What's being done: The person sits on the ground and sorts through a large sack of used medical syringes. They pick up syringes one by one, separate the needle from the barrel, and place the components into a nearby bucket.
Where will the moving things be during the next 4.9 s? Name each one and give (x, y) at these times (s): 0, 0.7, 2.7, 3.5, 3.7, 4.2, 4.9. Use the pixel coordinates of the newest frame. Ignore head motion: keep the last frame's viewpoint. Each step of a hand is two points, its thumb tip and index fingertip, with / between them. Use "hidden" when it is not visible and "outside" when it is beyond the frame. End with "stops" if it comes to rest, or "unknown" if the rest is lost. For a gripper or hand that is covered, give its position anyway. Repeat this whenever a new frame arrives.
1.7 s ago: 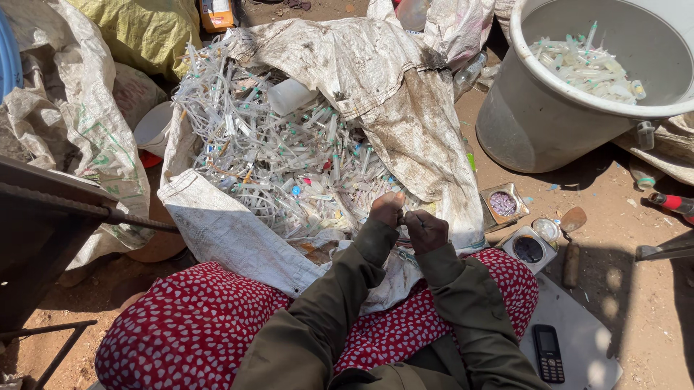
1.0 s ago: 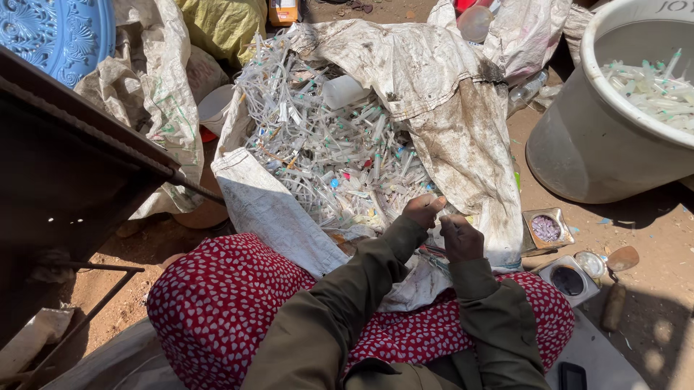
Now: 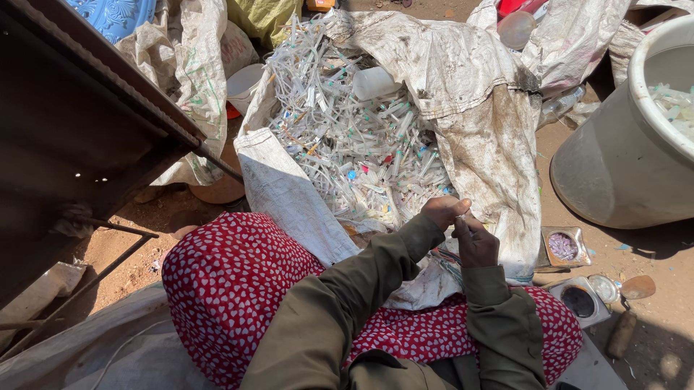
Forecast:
short clear syringe: hidden hidden hidden (411, 208) (418, 200) (461, 201) (477, 222)
left hand: (467, 204)/(466, 219) (471, 201)/(470, 216) (390, 162)/(398, 162) (373, 153)/(382, 154) (384, 157)/(391, 158) (443, 210)/(442, 217) (453, 221)/(455, 233)
right hand: (461, 224)/(458, 226) (472, 220)/(461, 227) (475, 176)/(478, 174) (409, 211)/(417, 207) (408, 202)/(415, 201) (454, 197)/(452, 200) (473, 220)/(468, 219)

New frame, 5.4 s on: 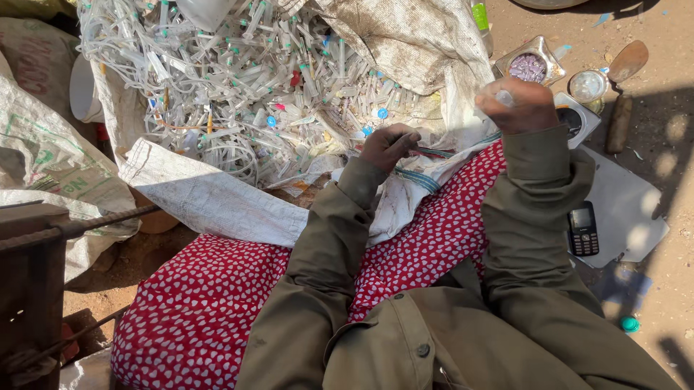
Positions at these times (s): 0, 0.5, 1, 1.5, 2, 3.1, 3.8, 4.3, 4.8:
short clear syringe: (504, 99) (589, 83) (427, 119) (440, 107) hidden hidden hidden hidden hidden
long clear syringe: hidden hidden (337, 120) (428, 88) (444, 86) (457, 95) (446, 104) (644, 72) (404, 104)
small metal blade tool: (399, 142) hidden hidden hidden hidden (386, 125) (405, 129) (391, 120) (342, 110)
left hand: (411, 134)/(415, 138) (316, 115)/(313, 110) (334, 125)/(333, 131) (401, 128)/(409, 133) (413, 118)/(416, 121) (402, 123)/(405, 124) (409, 132)/(413, 133) (396, 122)/(399, 129) (388, 102)/(416, 105)
right hand: (483, 100)/(491, 97) (580, 75)/(594, 74) (407, 124)/(407, 118) (413, 112)/(407, 110) (438, 98)/(432, 103) (432, 105)/(427, 104) (426, 106)/(431, 109) (602, 93)/(614, 95) (417, 120)/(424, 109)

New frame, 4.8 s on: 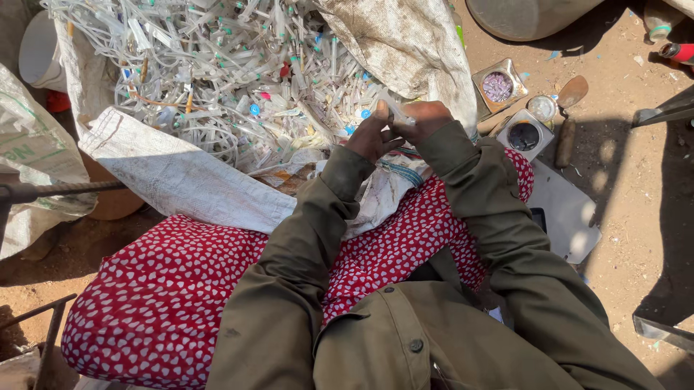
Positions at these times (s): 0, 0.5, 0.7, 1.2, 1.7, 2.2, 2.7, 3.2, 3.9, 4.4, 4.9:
small metal blade tool: (332, 106) (285, 91) (281, 90) hidden hidden hidden hidden (320, 99) (296, 92) hidden hidden
clear plastic syringe: hidden hidden hidden hidden (373, 100) (382, 112) (434, 92) (498, 66) hidden hidden hidden
clear plastic syringe: hidden hidden hidden hidden hidden hidden hidden hidden hidden (345, 95) (366, 103)
left hand: (379, 103)/(402, 111) (264, 78)/(287, 70) (259, 78)/(281, 70) (279, 80)/(295, 75) (379, 115)/(378, 119) (387, 121)/(387, 132) (364, 117)/(376, 115) (297, 82)/(325, 83) (274, 80)/(297, 78) (309, 87)/(318, 91) (359, 95)/(366, 95)
right hand: (404, 124)/(410, 116) (434, 15)/(439, 13) (368, 81)/(370, 82) (347, 99)/(350, 91) (372, 97)/(371, 90) (385, 106)/(382, 108) (553, 110)/(556, 111) (497, 84)/(499, 83) (351, 109)/(362, 100) (343, 106)/(354, 107) (368, 107)/(373, 108)

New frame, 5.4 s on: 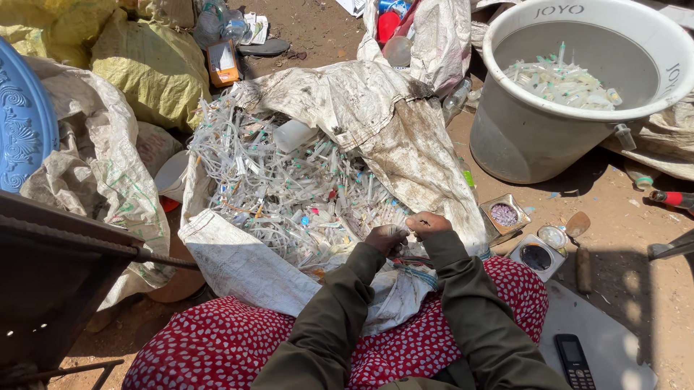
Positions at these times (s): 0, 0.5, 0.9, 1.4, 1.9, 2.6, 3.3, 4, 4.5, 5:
clear plastic syringe: (404, 227) (451, 212) (407, 228) (399, 232) hidden hidden hidden hidden hidden hidden
clear syringe barrel: hidden hidden hidden hidden hidden hidden (331, 224) (365, 230) (362, 230) (359, 229)
left hand: (404, 230)/(403, 238) (396, 230)/(392, 229) (394, 234)/(392, 230) (397, 234)/(392, 235) (365, 213)/(368, 221) (331, 208)/(345, 216) (318, 210)/(329, 211) (375, 224)/(376, 232) (334, 216)/(343, 219) (338, 216)/(344, 219)
right hand: (410, 221)/(410, 224) (459, 202)/(458, 204) (411, 233)/(403, 227) (406, 232)/(400, 231) (579, 228)/(587, 228) (439, 222)/(440, 218) (373, 248)/(382, 240) (380, 230)/(381, 238) (386, 241)/(390, 236) (378, 230)/(382, 227)

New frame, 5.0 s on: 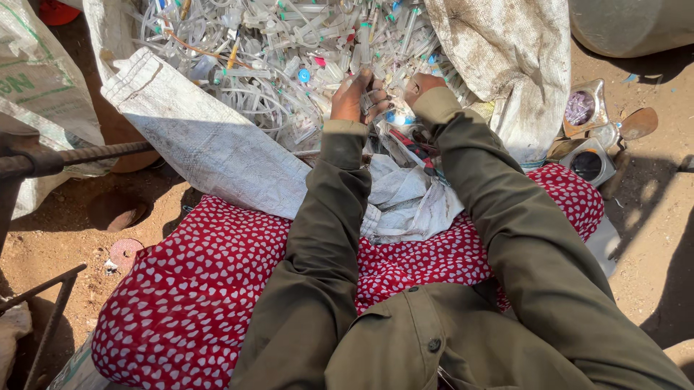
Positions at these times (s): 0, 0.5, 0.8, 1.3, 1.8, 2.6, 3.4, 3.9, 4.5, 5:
clear syringe barrel: (387, 96) (384, 95) (407, 103) (435, 76) (598, 104) (384, 107) hidden hidden hidden hidden
clear syringe with green tip: hidden hidden hidden hidden hidden hidden hidden (416, 104) (446, 101) (478, 78)
left hand: (363, 72)/(369, 77) (405, 91)/(402, 91) (423, 101)/(422, 104) (457, 80)/(452, 75) (612, 123)/(605, 114) (381, 83)/(391, 89) (381, 55)/(393, 48) (394, 70)/(394, 66) (447, 115)/(438, 113) (456, 111)/(447, 121)
right hand: (407, 96)/(412, 91) (426, 115)/(424, 107) (442, 130)/(437, 128) (458, 165)/(459, 162) (491, 155)/(488, 155) (435, 101)/(438, 99) (423, 115)/(425, 95) (429, 131)/(430, 126) (453, 100)/(444, 109) (464, 91)/(459, 96)

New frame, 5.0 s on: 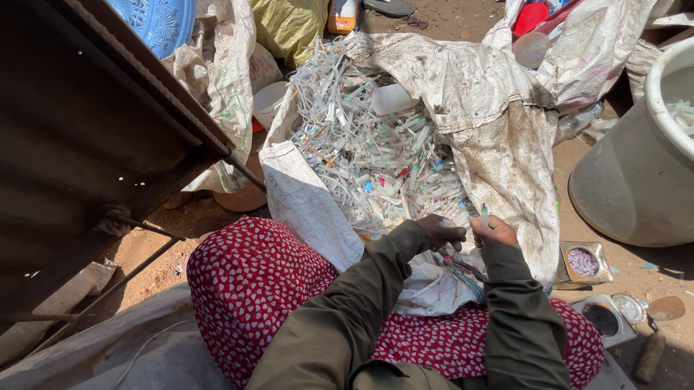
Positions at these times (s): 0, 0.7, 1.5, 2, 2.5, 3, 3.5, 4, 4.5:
clear syringe with green tip: (485, 218) (507, 220) (459, 225) (453, 229) hidden hidden hidden hidden hidden
left hand: (463, 232)/(458, 242) (475, 227)/(469, 239) (445, 208)/(457, 213) (450, 209)/(468, 212) (433, 207)/(444, 213) (475, 237)/(478, 249) (456, 220)/(460, 225) (424, 225)/(426, 227) (434, 228)/(435, 221)
right hand: (472, 223)/(470, 228) (493, 218)/(488, 219) (439, 229)/(448, 219) (441, 232)/(453, 226) (676, 141)/outside (481, 243)/(472, 242) (645, 321)/(661, 317) (504, 255)/(509, 249) (490, 249)/(492, 246)

